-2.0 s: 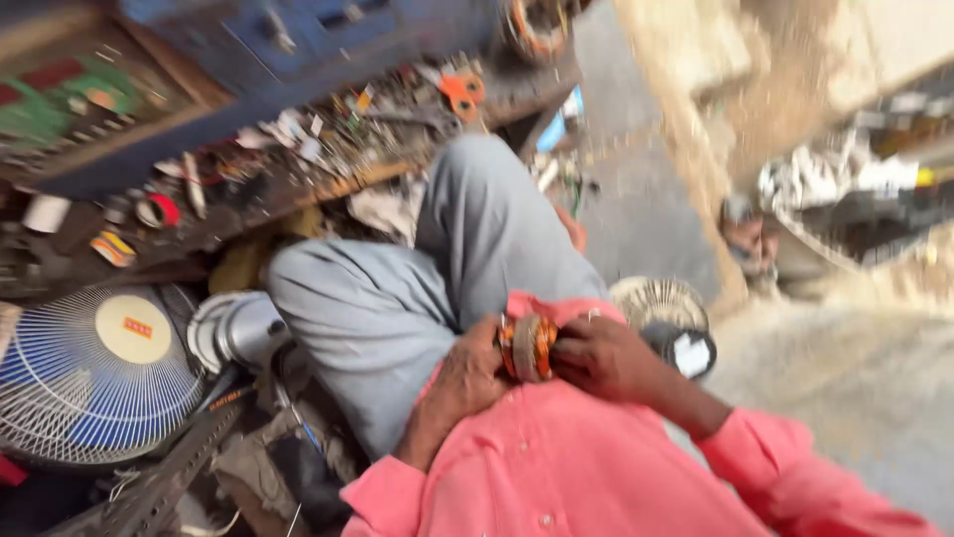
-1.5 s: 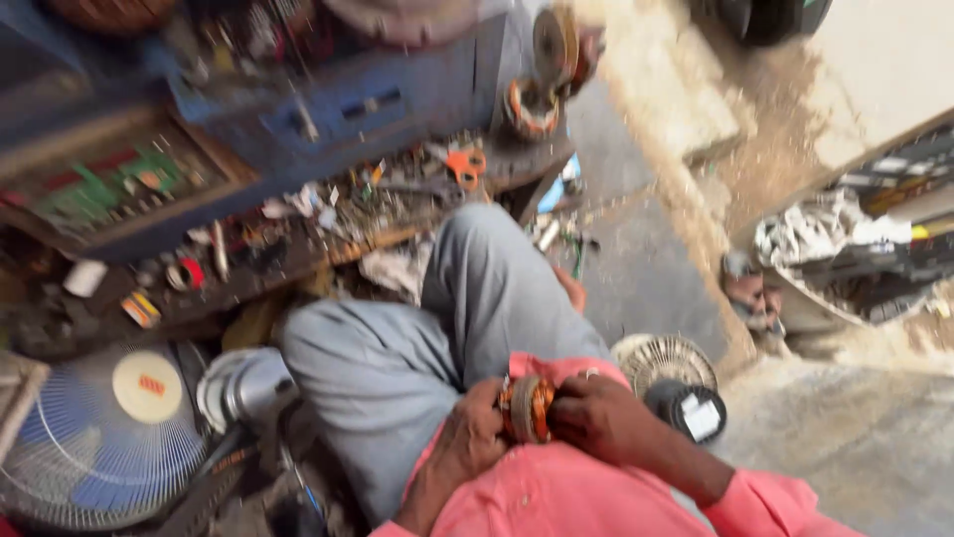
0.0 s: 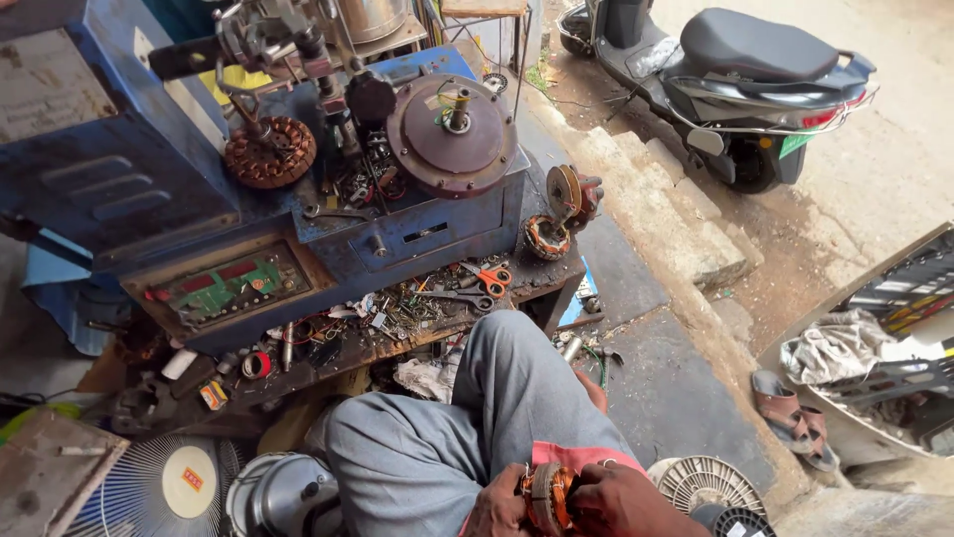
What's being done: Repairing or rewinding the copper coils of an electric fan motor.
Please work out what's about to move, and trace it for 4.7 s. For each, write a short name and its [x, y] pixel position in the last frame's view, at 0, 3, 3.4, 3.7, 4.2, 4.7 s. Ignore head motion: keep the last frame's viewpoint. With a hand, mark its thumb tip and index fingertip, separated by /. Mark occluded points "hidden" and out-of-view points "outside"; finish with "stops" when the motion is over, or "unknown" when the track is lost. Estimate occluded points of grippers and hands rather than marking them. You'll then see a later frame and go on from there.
small copper-wound motor stator: [547, 498] [557, 476] [556, 487] [559, 484] [528, 505] [514, 482]
right hand: [580, 525]/[578, 516] [591, 493]/[583, 482] [600, 507]/[583, 484] [591, 464]/[584, 428] [516, 491]/[496, 454] [493, 483]/[482, 449]

